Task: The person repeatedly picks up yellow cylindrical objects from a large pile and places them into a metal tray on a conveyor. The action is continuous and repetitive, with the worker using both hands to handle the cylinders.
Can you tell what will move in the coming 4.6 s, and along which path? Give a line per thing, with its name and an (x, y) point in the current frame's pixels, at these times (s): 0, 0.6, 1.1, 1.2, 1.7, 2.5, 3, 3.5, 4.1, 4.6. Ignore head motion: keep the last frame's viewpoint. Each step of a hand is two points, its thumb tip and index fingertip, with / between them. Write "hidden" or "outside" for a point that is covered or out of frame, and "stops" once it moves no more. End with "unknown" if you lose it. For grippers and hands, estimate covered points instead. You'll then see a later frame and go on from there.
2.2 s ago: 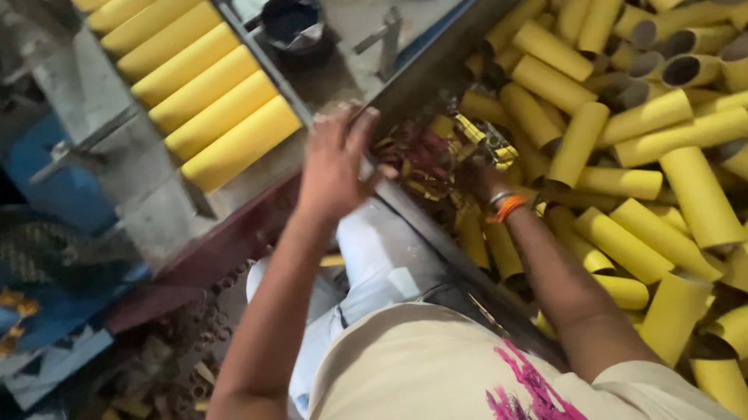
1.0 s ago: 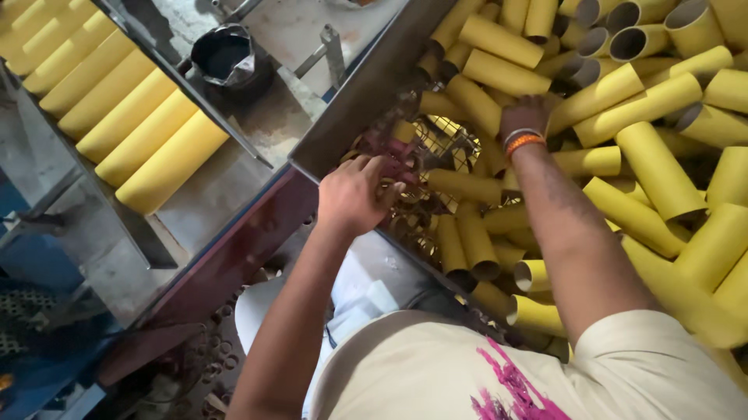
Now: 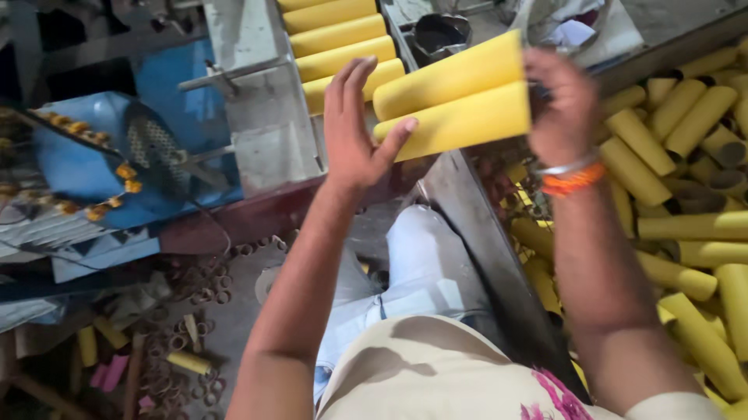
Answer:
yellow cardboard tube: (448, 76) (350, 102) (352, 55) stops
yellow cardboard tube: (453, 124) (366, 130) (368, 80) stops
yellow cardboard tube: hidden hidden hidden hidden hidden (461, 84) (381, 103) (347, 108) (354, 74) (354, 74)
yellow cardboard tube: hidden hidden hidden hidden hidden (469, 123) (397, 135) (362, 137) (365, 103) (365, 103)
left hand: (415, 125)/(374, 67) (414, 155)/(387, 81) (563, 243)/(571, 201) (566, 244)/(570, 206) (563, 238)/(568, 197) (361, 108)/(337, 80) (416, 166)/(381, 79) (438, 169)/(421, 98) (551, 234)/(553, 192) (549, 231)/(547, 199)
right hand: (521, 81)/(526, 56) (545, 161)/(544, 146) (531, 309)/(523, 278) (537, 323)/(522, 296) (546, 283)/(538, 276) (527, 110)/(518, 89) (455, 109)/(433, 91) (587, 200)/(584, 186) (523, 231)/(524, 214) (624, 279)/(651, 268)

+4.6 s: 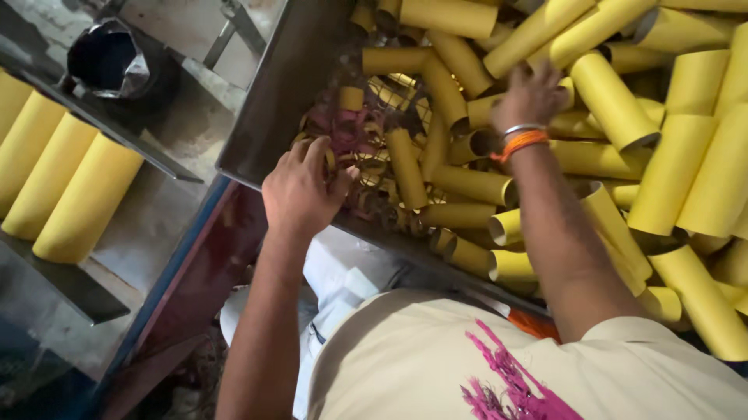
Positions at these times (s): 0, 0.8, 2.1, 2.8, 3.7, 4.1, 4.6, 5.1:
yellow cardboard tube: hidden hidden (92, 193) (49, 170) stops
yellow cardboard tube: hidden (488, 61) (119, 219) (80, 201) stops
yellow cardboard tube: hidden hidden hidden hidden hidden (221, 100) (95, 211) (52, 187)
yellow cardboard tube: hidden hidden hidden hidden hidden (270, 155) (125, 233) (87, 213)
left hand: (352, 171)/(326, 141) (340, 172)/(321, 153) (171, 215)/(67, 184) (349, 166)/(319, 128) (345, 151)/(321, 128) (243, 200)/(167, 162) (192, 217)/(86, 180) (236, 179)/(154, 146)
right hand: (504, 103)/(518, 73) (529, 24)/outside (178, 150)/(169, 138) (401, 77)/(402, 38) (384, 60)/(379, 61) (330, 26)/(317, 5) (121, 181)/(108, 161) (402, 136)/(400, 120)

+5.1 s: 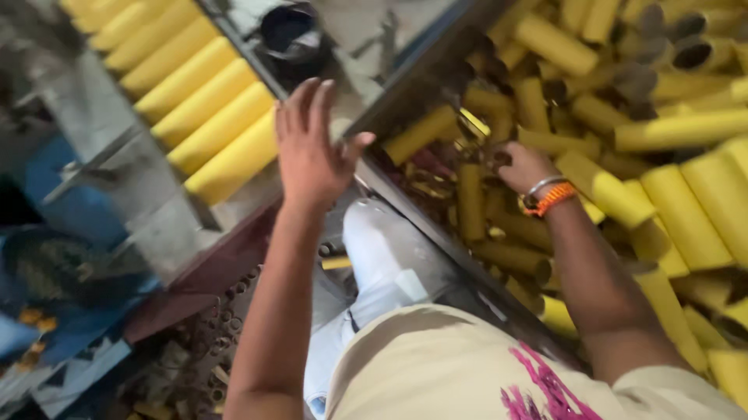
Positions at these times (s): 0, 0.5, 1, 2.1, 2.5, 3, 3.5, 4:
yellow cardboard tube: (421, 134) (436, 138) hidden (259, 115) (253, 130) (215, 107) stops
yellow cardboard tube: (471, 201) (471, 201) (480, 215) (259, 162) (270, 158) (264, 142) stops
yellow cardboard tube: hidden hidden hidden hidden hidden (542, 185) (542, 185) (502, 168)
left hand: (370, 139)/(326, 87) (456, 132)/(447, 104) (450, 125)/(444, 106) (320, 162)/(241, 96) (312, 175)/(257, 111) (472, 187)/(465, 144) (465, 185)/(455, 159) (462, 182)/(446, 164)
right hand: (490, 162)/(491, 148) (452, 125)/(466, 98) (473, 175)/(464, 163) (305, 86)/(293, 72) (418, 96)/(419, 90) (571, 213)/(583, 190) (576, 213)/(580, 174) (526, 194)/(520, 162)

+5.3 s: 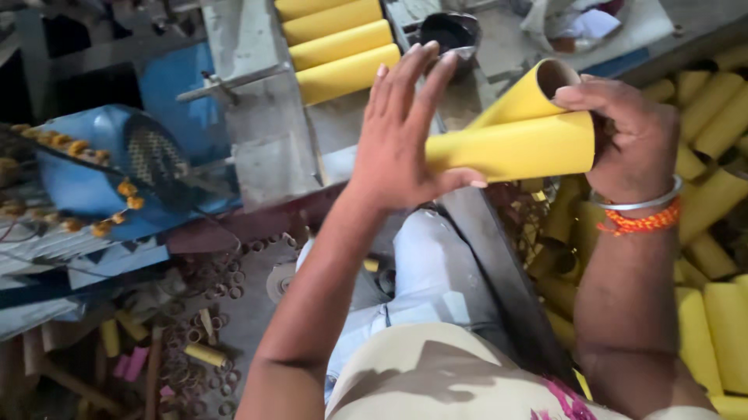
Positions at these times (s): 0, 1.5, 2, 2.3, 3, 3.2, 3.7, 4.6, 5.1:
yellow cardboard tube: (520, 103) (350, 62) (350, 62) (350, 62) (350, 62) (350, 62) (350, 62) hidden hidden
yellow cardboard tube: (511, 149) (361, 89) (361, 89) (361, 89) (361, 89) (361, 89) (361, 89) hidden hidden
yellow cardboard tube: hidden hidden hidden (600, 184) (365, 114) (367, 118) (346, 66) stops
yellow cardboard tube: hidden hidden hidden (576, 195) (376, 142) (379, 145) (357, 96) stops
short yellow cardboard tube: hidden hidden hidden hidden hidden hidden (541, 263) (535, 250) (567, 141)
left hand: (492, 184)/(448, 57) (531, 220)/(538, 181) (530, 216)/(529, 188) (532, 203)/(530, 159) (402, 166)/(375, 87) (410, 169)/(389, 92) (542, 227)/(548, 175) (520, 216)/(531, 178) (466, 189)/(440, 131)
right hand: (563, 113)/(572, 91) (557, 216)/(552, 194) (544, 224)/(546, 225) (614, 190)/(610, 178) (444, 108)/(431, 103) (534, 149)/(530, 134) (523, 246)/(522, 229) (562, 238)/(550, 225) (649, 95)/(666, 66)

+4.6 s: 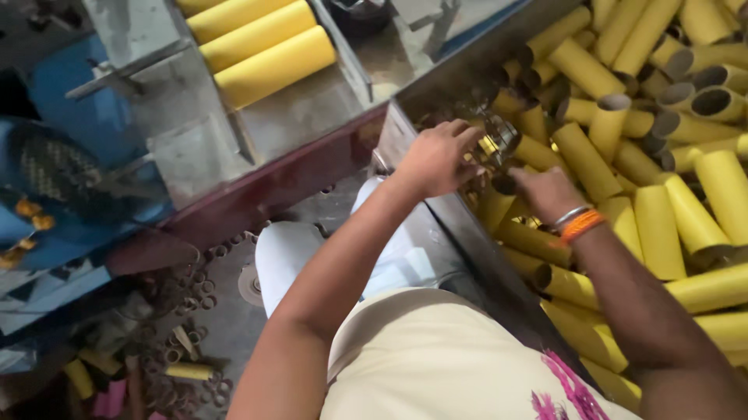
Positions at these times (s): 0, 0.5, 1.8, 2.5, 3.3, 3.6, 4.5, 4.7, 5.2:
yellow cardboard tube: hidden (493, 18) (266, 38) stops
short yellow cardboard tube: (496, 204) (498, 81) (303, 80) (303, 80) (300, 63) (304, 74) hidden hidden hidden
yellow cardboard tube: hidden hidden hidden hidden (508, 57) (468, 61) (253, 18) stops
yellow cardboard tube: hidden hidden hidden hidden (504, 113) (472, 116) (268, 50) stops
yellow cardboard tube: hidden hidden hidden hidden hidden hidden hidden (508, 156) (528, 172)
left hand: (476, 172)/(481, 131) (412, 151)/(375, 93) (503, 184)/(504, 134) (495, 171)/(486, 144) (304, 76)/(300, 45) (300, 111)/(271, 77) (217, 296)/(185, 293) (371, 239)/(352, 210) (505, 193)/(502, 160)
right hand: (523, 189)/(511, 177) (583, 25)/outside (526, 196)/(526, 188) (515, 177)/(516, 175) (579, 67)/(599, 36) (532, 60)/(553, 25) (446, 41)/(446, 35) (532, 124)/(532, 115) (518, 197)/(538, 189)

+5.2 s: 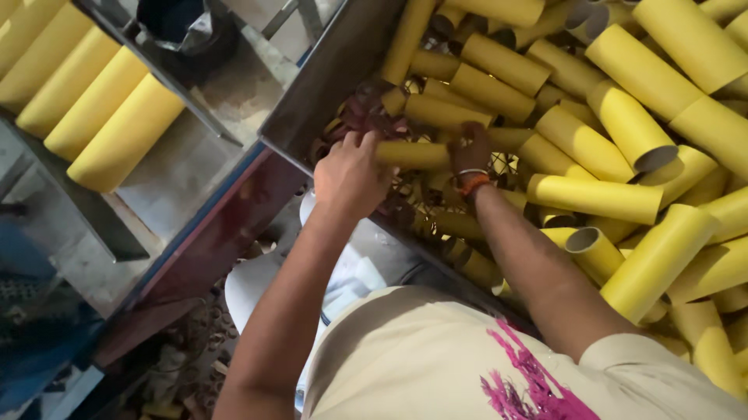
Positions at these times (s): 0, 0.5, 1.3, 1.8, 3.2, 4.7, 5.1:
yellow cardboard tube: (448, 114) (439, 93) (128, 154) (64, 113) (64, 113) (64, 113) hidden
yellow cardboard tube: (413, 155) (428, 133) (166, 172) (112, 157) stops
yellow cardboard tube: hidden hidden hidden (432, 108) (165, 103) (95, 126) (95, 126)
yellow cardboard tube: hidden hidden hidden (404, 163) (188, 151) (127, 152) (127, 152)
left hand: (395, 171)/(378, 139) (378, 172)/(357, 127) (208, 193)/(114, 139) (381, 167)/(344, 101) (212, 170)/(79, 121) (370, 160)/(350, 134) (368, 164)/(349, 144)
right hand: (451, 143)/(467, 126) (493, 77)/(497, 66) (184, 110)/(172, 97) (446, 135)/(451, 114) (210, 91)/(190, 73) (413, 127)/(408, 103) (424, 109)/(427, 101)

